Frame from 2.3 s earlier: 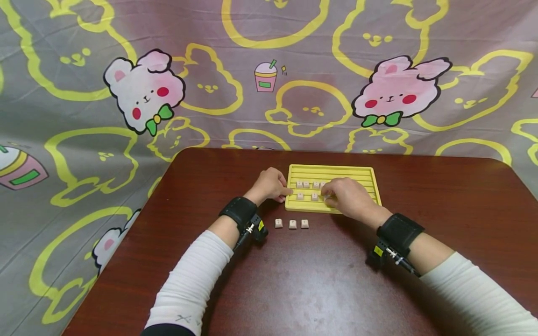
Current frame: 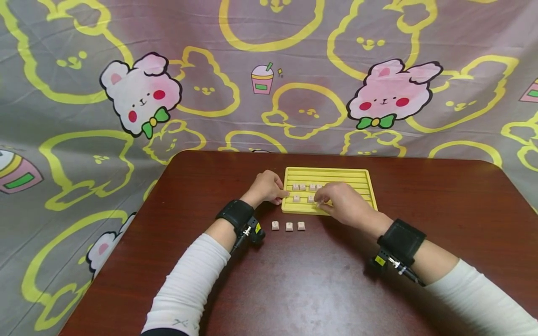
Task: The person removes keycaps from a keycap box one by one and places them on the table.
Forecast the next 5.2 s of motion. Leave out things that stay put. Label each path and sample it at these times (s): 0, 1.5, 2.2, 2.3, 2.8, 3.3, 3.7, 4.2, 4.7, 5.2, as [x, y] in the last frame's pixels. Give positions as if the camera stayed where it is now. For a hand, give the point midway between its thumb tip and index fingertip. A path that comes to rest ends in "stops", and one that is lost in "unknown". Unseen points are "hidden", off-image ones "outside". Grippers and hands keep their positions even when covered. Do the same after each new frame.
pale pink keycap: [320, 203] [316, 218] [314, 224] stops
right hand: [303, 203] [300, 216] [298, 222] [298, 223] [298, 223] [297, 224] [297, 223] [297, 223] [297, 223] [299, 215]

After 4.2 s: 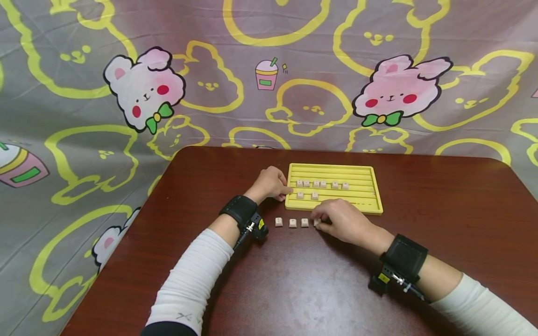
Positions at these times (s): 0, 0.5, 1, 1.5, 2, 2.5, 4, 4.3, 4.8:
right hand: [300, 221] [300, 221] [302, 213] [303, 203] [301, 198] stops

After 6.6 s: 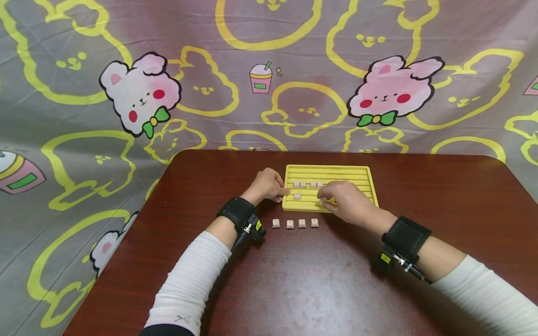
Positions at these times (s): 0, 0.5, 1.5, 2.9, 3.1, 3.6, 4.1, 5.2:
pale pink keycap: [323, 201] [324, 204] [326, 212] [328, 221] stops
right hand: [306, 201] [307, 205] [309, 213] [310, 220] stops

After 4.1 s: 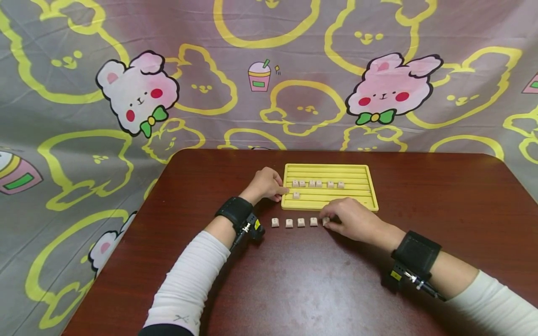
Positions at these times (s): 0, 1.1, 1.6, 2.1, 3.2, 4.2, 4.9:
right hand: [308, 221] [309, 219] [309, 213] [303, 203] [285, 197] [281, 195] [280, 196]

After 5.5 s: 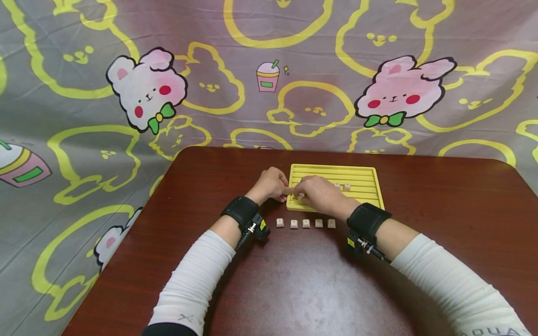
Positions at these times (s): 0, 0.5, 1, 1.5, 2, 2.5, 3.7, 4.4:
pale pink keycap: [301, 195] [301, 195] [303, 195] [307, 194] [310, 195] [317, 198] [332, 206] [344, 216]
right hand: [284, 198] [285, 197] [288, 196] [291, 197] [294, 196] [300, 200] [315, 208] [325, 217]

